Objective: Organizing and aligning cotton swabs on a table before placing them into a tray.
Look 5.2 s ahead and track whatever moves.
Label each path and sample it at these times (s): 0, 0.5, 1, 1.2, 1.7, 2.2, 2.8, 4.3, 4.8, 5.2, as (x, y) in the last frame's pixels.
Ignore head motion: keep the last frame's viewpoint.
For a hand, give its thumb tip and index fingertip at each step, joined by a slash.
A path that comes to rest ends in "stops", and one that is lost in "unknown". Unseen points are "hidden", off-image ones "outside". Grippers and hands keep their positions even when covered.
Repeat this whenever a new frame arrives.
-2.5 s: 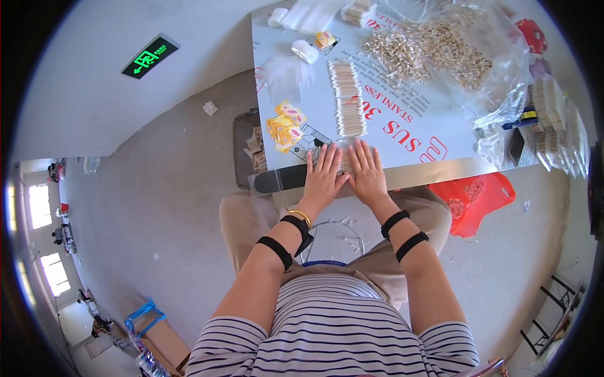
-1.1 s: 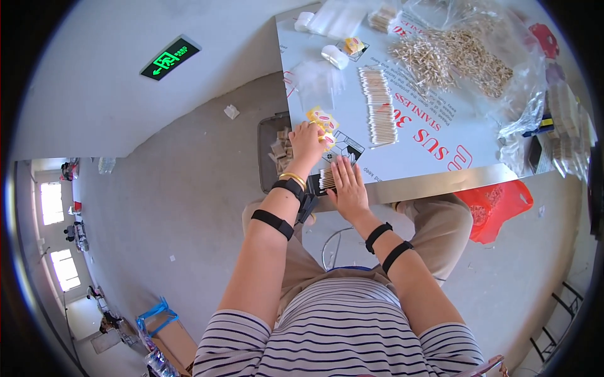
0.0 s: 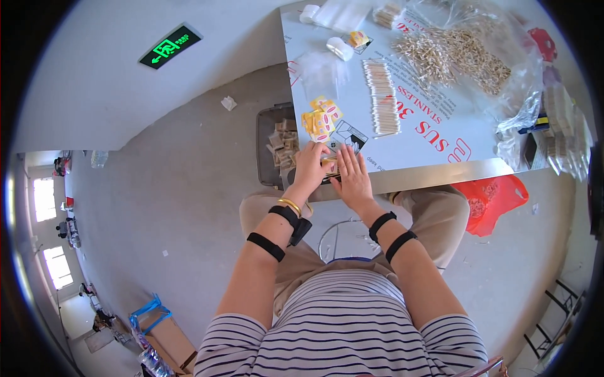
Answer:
left hand: (331, 164)/(327, 152) (327, 168)/(330, 154) (327, 181)/(322, 159) (330, 183)/(324, 160) (328, 176)/(323, 158) (334, 172)/(331, 159) (332, 176)/(329, 161) (324, 169)/(324, 156) (338, 187)/(317, 162) unknown

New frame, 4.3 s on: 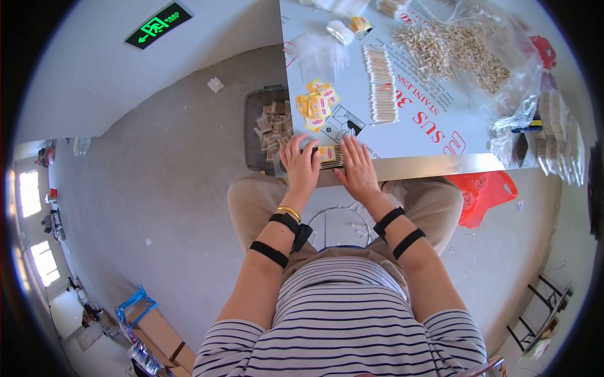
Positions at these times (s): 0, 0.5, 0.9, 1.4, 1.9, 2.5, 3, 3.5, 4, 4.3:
first bunch of cotton swabs: (330, 156) (326, 158) (324, 158) (325, 158) hidden hidden hidden (309, 159) stops
yellow paper label: (326, 153) (325, 153) (322, 155) (322, 154) hidden hidden hidden (306, 159) (309, 158) (312, 158)
small clear plastic bag: hidden (287, 163) (287, 163) (287, 163) (295, 161) stops
left hand: (317, 154)/(317, 141) (330, 174)/(309, 147) unknown
right hand: (336, 169)/(343, 140) (328, 172)/(336, 141) (324, 172)/(331, 143) (324, 172)/(328, 143) unknown

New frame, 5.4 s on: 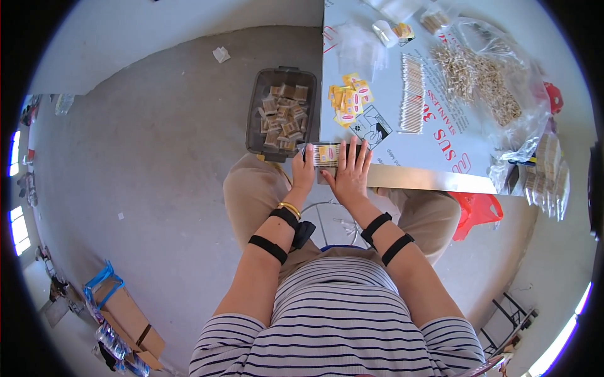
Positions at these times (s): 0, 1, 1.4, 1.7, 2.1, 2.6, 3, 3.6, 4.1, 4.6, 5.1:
left hand: (309, 144)/(315, 154) (318, 145)/(315, 149) (319, 146)/(315, 147) (298, 143)/(292, 144) (301, 138)/(286, 130) (368, 164)/(358, 143) stops
right hand: (322, 171)/(345, 141) (326, 171)/(344, 142) (327, 170)/(346, 140) (367, 164)/(375, 142) (380, 167)/(388, 146) (400, 148)/(404, 129) (401, 144)/(404, 128) (403, 137)/(404, 125) (406, 133)/(405, 123) (407, 129)/(404, 119) (409, 126)/(406, 117)

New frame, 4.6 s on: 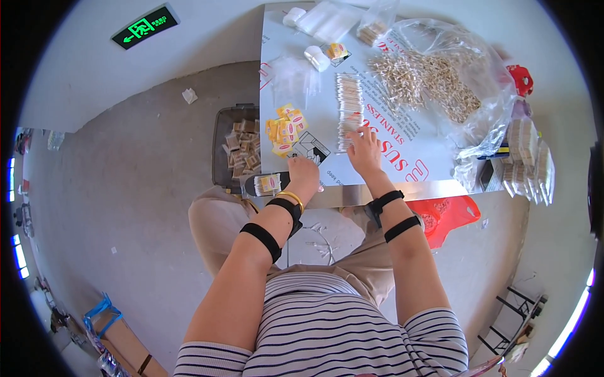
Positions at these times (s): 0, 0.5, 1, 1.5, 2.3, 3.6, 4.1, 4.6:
second bunch of cotton swabs: (350, 142) (350, 142) (349, 144) (348, 148) (352, 149) (352, 154) stops
left hand: (319, 190)/(306, 170) (319, 190)/(306, 169) (318, 191)/(306, 168) (317, 191)/(304, 169) (340, 147)/(345, 140) (336, 178)/(325, 142) (350, 168)/(332, 139) (347, 168)/(331, 138)
right hand: (352, 147)/(348, 138) (355, 144)/(350, 135) (355, 143)/(350, 136) (358, 150)/(353, 139) (367, 152)/(362, 139) (348, 171)/(364, 143) (345, 169)/(358, 143) (343, 167)/(354, 143)

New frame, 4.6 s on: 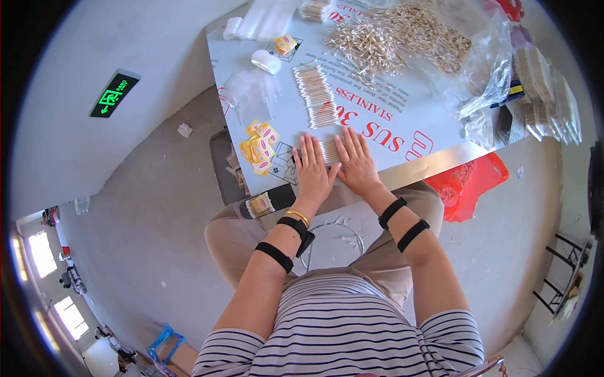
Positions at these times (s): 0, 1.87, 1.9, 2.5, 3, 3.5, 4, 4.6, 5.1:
second bunch of cotton swabs: (331, 151) (336, 155) (335, 155) (333, 156) (331, 156) (281, 193) (274, 197) (270, 201) (261, 205)
left hand: (338, 163)/(312, 137) (340, 169)/(327, 140) (340, 169)/(328, 140) (304, 169)/(286, 145) (280, 207)/(263, 187) (250, 203)/(234, 191) (247, 190)/(254, 200) (248, 189)/(258, 200) (245, 190)/(252, 199)
right hand: (334, 164)/(337, 135) (333, 168)/(338, 138) (334, 167)/(338, 138) (334, 165)/(337, 137) (334, 162)/(337, 134) (292, 198)/(290, 171) (290, 199)/(285, 174) (290, 203)/(285, 177) (281, 209)/(272, 185)

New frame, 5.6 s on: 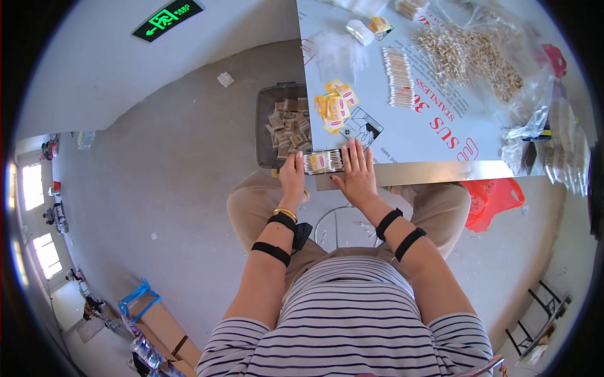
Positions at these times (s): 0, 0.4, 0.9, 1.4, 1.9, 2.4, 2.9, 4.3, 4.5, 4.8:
left hand: (299, 151)/(297, 160) (302, 150)/(305, 157) (298, 150)/(306, 160) (297, 150)/(300, 152) (374, 139)/(370, 125) (382, 125)/(382, 111) stops

